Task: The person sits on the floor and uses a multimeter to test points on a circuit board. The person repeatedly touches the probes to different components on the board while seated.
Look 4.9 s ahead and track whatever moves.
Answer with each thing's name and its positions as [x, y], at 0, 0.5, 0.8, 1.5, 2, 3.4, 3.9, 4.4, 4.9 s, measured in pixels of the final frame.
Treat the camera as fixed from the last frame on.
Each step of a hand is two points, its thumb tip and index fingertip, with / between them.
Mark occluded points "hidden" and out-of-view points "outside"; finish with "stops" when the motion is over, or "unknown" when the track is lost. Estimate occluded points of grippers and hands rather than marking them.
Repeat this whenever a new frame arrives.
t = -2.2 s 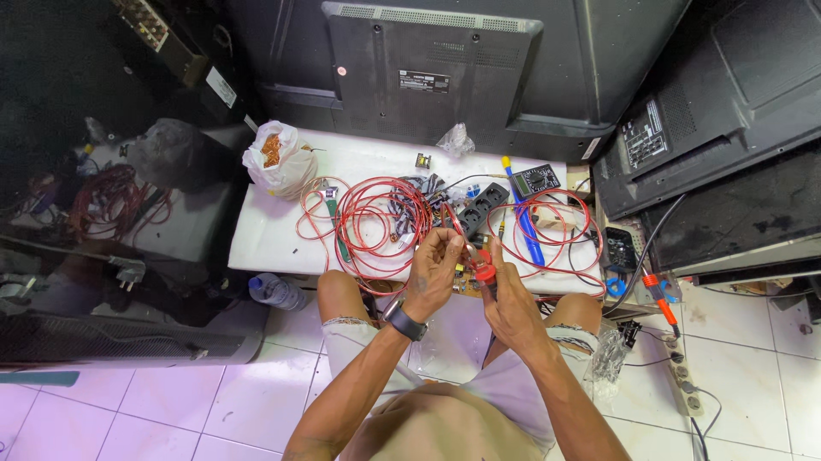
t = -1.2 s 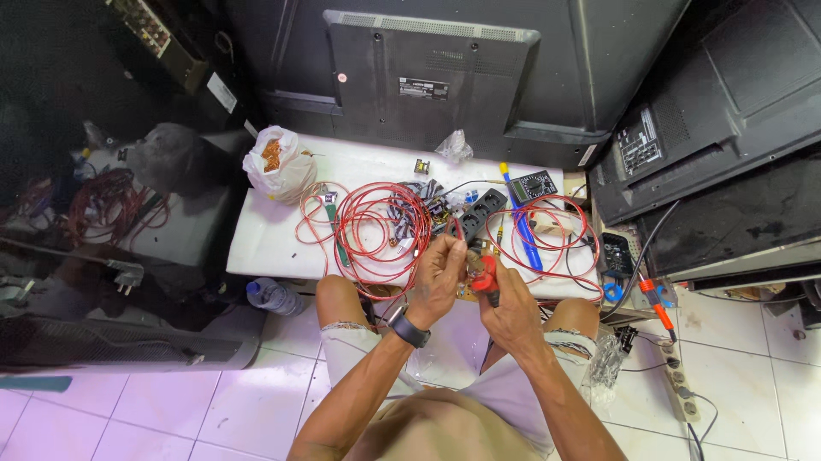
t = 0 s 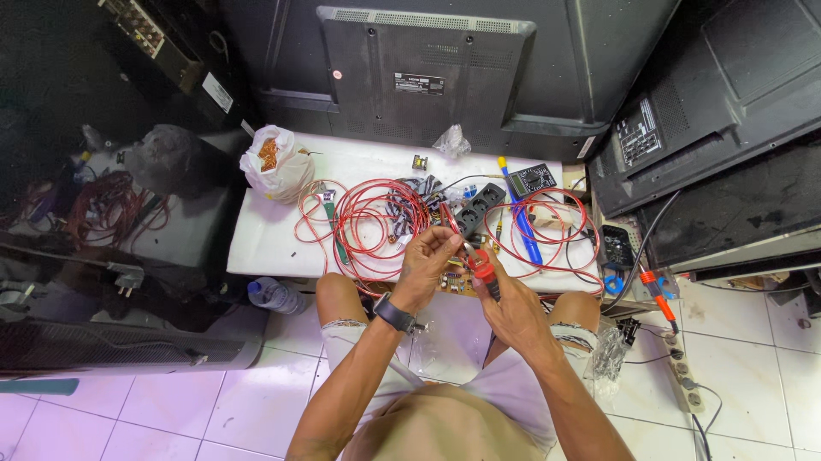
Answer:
red-handled pliers: [484, 270] [483, 268] [486, 272] [501, 253] [496, 253] [487, 275] stops
left hand: [459, 237]/[458, 237] [458, 237]/[459, 241] [459, 239]/[466, 248] [463, 254]/[462, 268] [463, 255]/[460, 272] [459, 246]/[456, 257] [446, 229]/[461, 233] [448, 229]/[455, 228] [454, 231]/[461, 229]
right hand: [477, 278]/[486, 248] [476, 279]/[490, 261] [477, 279]/[493, 262] [464, 269]/[472, 255] [467, 268]/[471, 255] [480, 283]/[483, 252] stops

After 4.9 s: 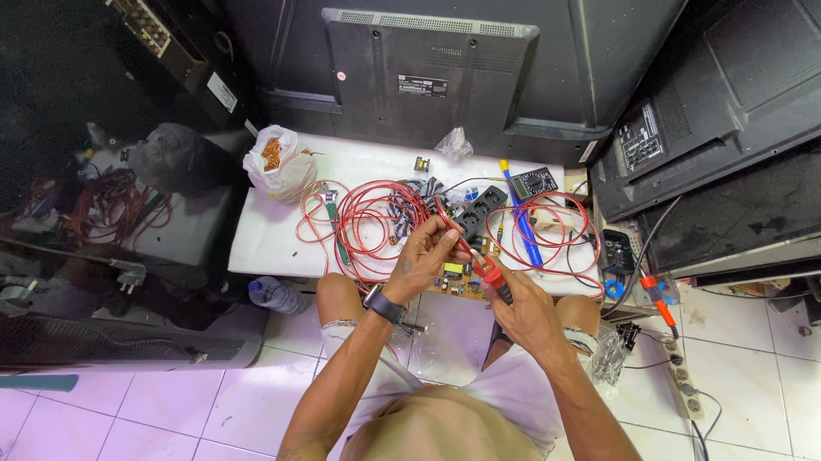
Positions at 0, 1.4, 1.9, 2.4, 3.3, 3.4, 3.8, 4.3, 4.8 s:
left hand: [456, 233]/[463, 230] [456, 238]/[461, 236] [459, 237]/[464, 237] [455, 236]/[463, 237] [463, 241]/[465, 244] [461, 241]/[465, 245] [468, 241]/[472, 243] [474, 247]/[475, 246] [387, 234]/[376, 232]
right hand: [483, 283]/[485, 253] [480, 285]/[502, 269] [470, 284]/[475, 279] [472, 290]/[473, 283] [477, 288]/[500, 290] [484, 290]/[506, 255] [482, 279]/[495, 281] [492, 271]/[504, 263] [485, 277]/[496, 272]

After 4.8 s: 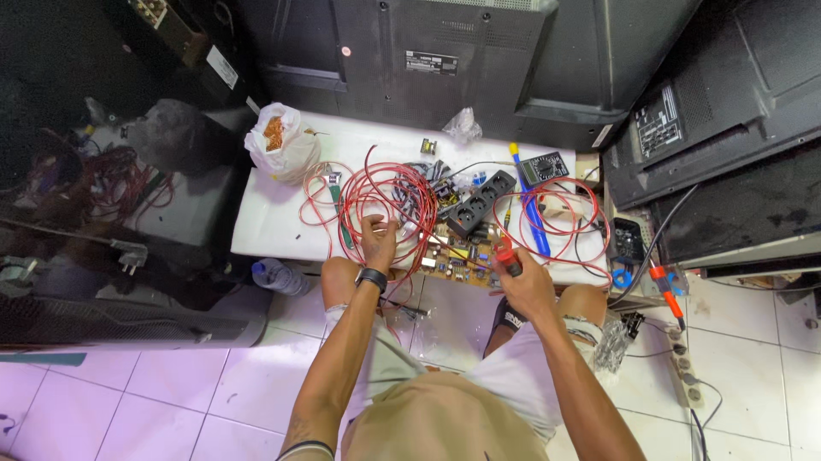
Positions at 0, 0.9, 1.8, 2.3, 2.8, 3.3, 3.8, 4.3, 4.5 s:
red-handled pliers: [507, 256] [503, 234] [528, 227] [519, 234] [514, 226] [496, 270] [502, 264] [514, 267] [515, 273]
large coiled red cable: [387, 213] [392, 210] [393, 217] [393, 220] [393, 221] [396, 221] stops
left hand: [392, 220]/[380, 218] [423, 200]/[425, 187] [474, 247]/[470, 240] [473, 247]/[471, 246] [472, 243]/[473, 247] [477, 230]/[476, 231] [484, 237]/[481, 238] [494, 238]/[492, 243] [496, 241]/[494, 244]
right hand: [492, 267]/[502, 262] [480, 238]/[485, 253] [484, 235]/[491, 218] [477, 243]/[485, 222] [485, 245]/[493, 233] [483, 277]/[490, 282] [495, 269]/[507, 239] [504, 273]/[522, 242] [504, 278]/[524, 246]

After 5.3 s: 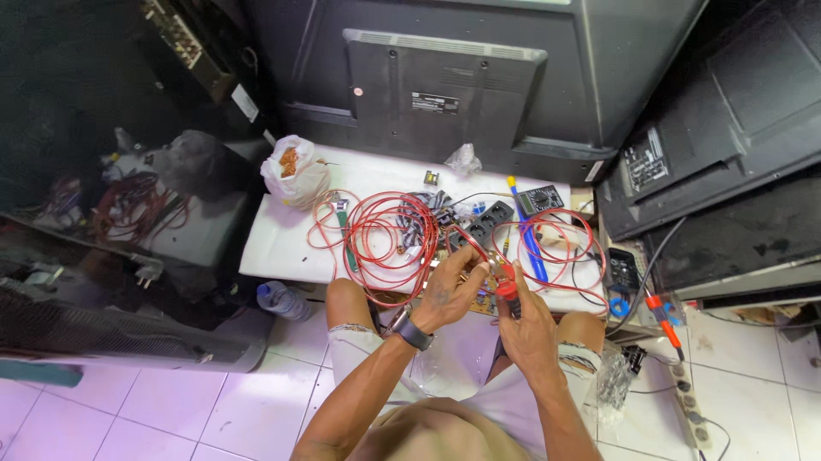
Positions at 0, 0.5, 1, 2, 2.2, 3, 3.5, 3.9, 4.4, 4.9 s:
left hand: [485, 266]/[482, 274] [471, 252]/[471, 258] [482, 257]/[481, 259] [495, 259]/[493, 265] [488, 260]/[486, 263] [483, 240]/[491, 237] [491, 246]/[494, 244] [489, 245]/[494, 243] [488, 244]/[495, 240] [487, 250]/[487, 248]
right hand: [499, 295]/[516, 262] [489, 294]/[502, 257] [490, 292]/[505, 256] [497, 289]/[515, 253] [501, 287]/[509, 262] [496, 288]/[501, 262] [508, 290]/[514, 259] [506, 290]/[515, 285] [497, 288]/[512, 296] [506, 275]/[512, 275]

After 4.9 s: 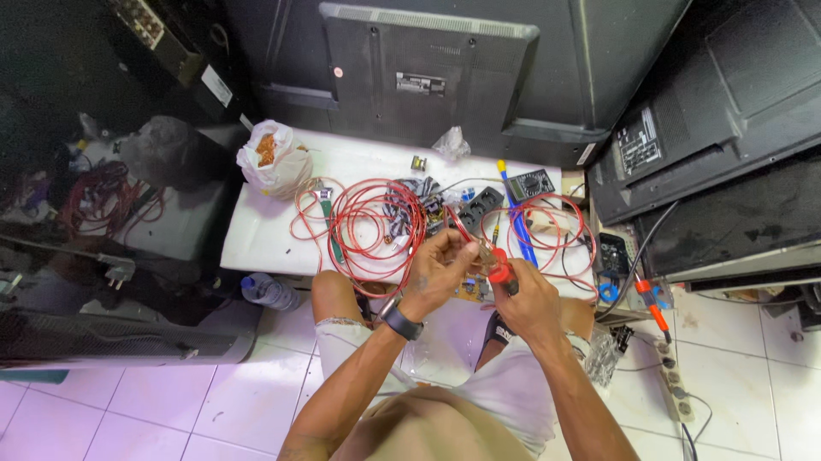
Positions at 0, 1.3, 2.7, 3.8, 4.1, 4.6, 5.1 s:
left hand: [476, 246]/[476, 243] [473, 241]/[476, 249] [475, 246]/[477, 250] [477, 247]/[477, 254] [474, 252]/[475, 260] [476, 249]/[478, 241] [480, 252]/[484, 247]
right hand: [495, 270]/[502, 270] [489, 286]/[500, 250] [489, 285]/[500, 247] [490, 291]/[502, 254] [486, 299]/[496, 265] [492, 290]/[500, 262] [491, 290]/[501, 263]

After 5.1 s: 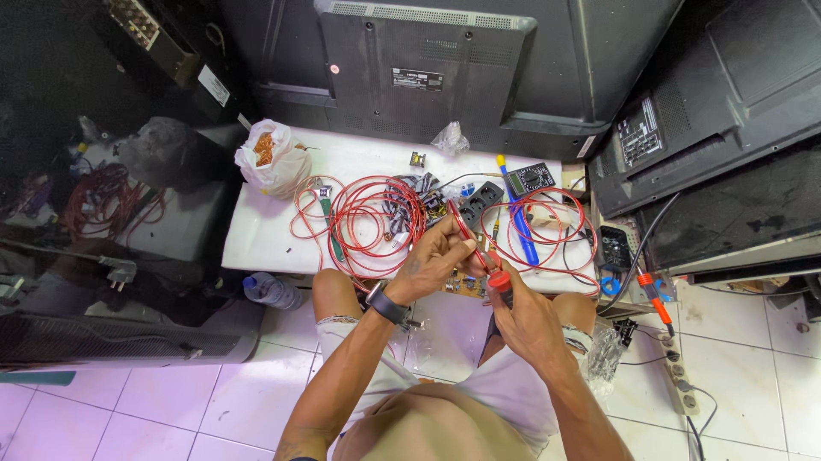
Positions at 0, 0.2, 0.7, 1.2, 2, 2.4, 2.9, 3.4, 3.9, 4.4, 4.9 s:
red-handled pliers: [499, 279] [498, 282] [498, 285] [494, 283] [499, 290] [497, 286] [500, 282] [493, 277] [507, 277] [516, 275] [489, 279]
left hand: [478, 248]/[481, 243] [477, 248]/[473, 246] [476, 251]/[471, 250] [471, 248]/[468, 247] [474, 245]/[472, 255] [473, 247]/[473, 256] [478, 250]/[477, 257] [478, 256]/[478, 264] [472, 265]/[467, 270] [470, 263]/[463, 276] [464, 252]/[464, 260]
right hand: [490, 286]/[499, 258] [489, 291]/[498, 255] [493, 296]/[499, 253] [480, 298]/[479, 288] [485, 294]/[495, 256] [477, 289]/[494, 307] [480, 286]/[497, 296] [486, 283]/[495, 276] [507, 294]/[507, 271] [520, 293]/[512, 261] [475, 288]/[478, 278]

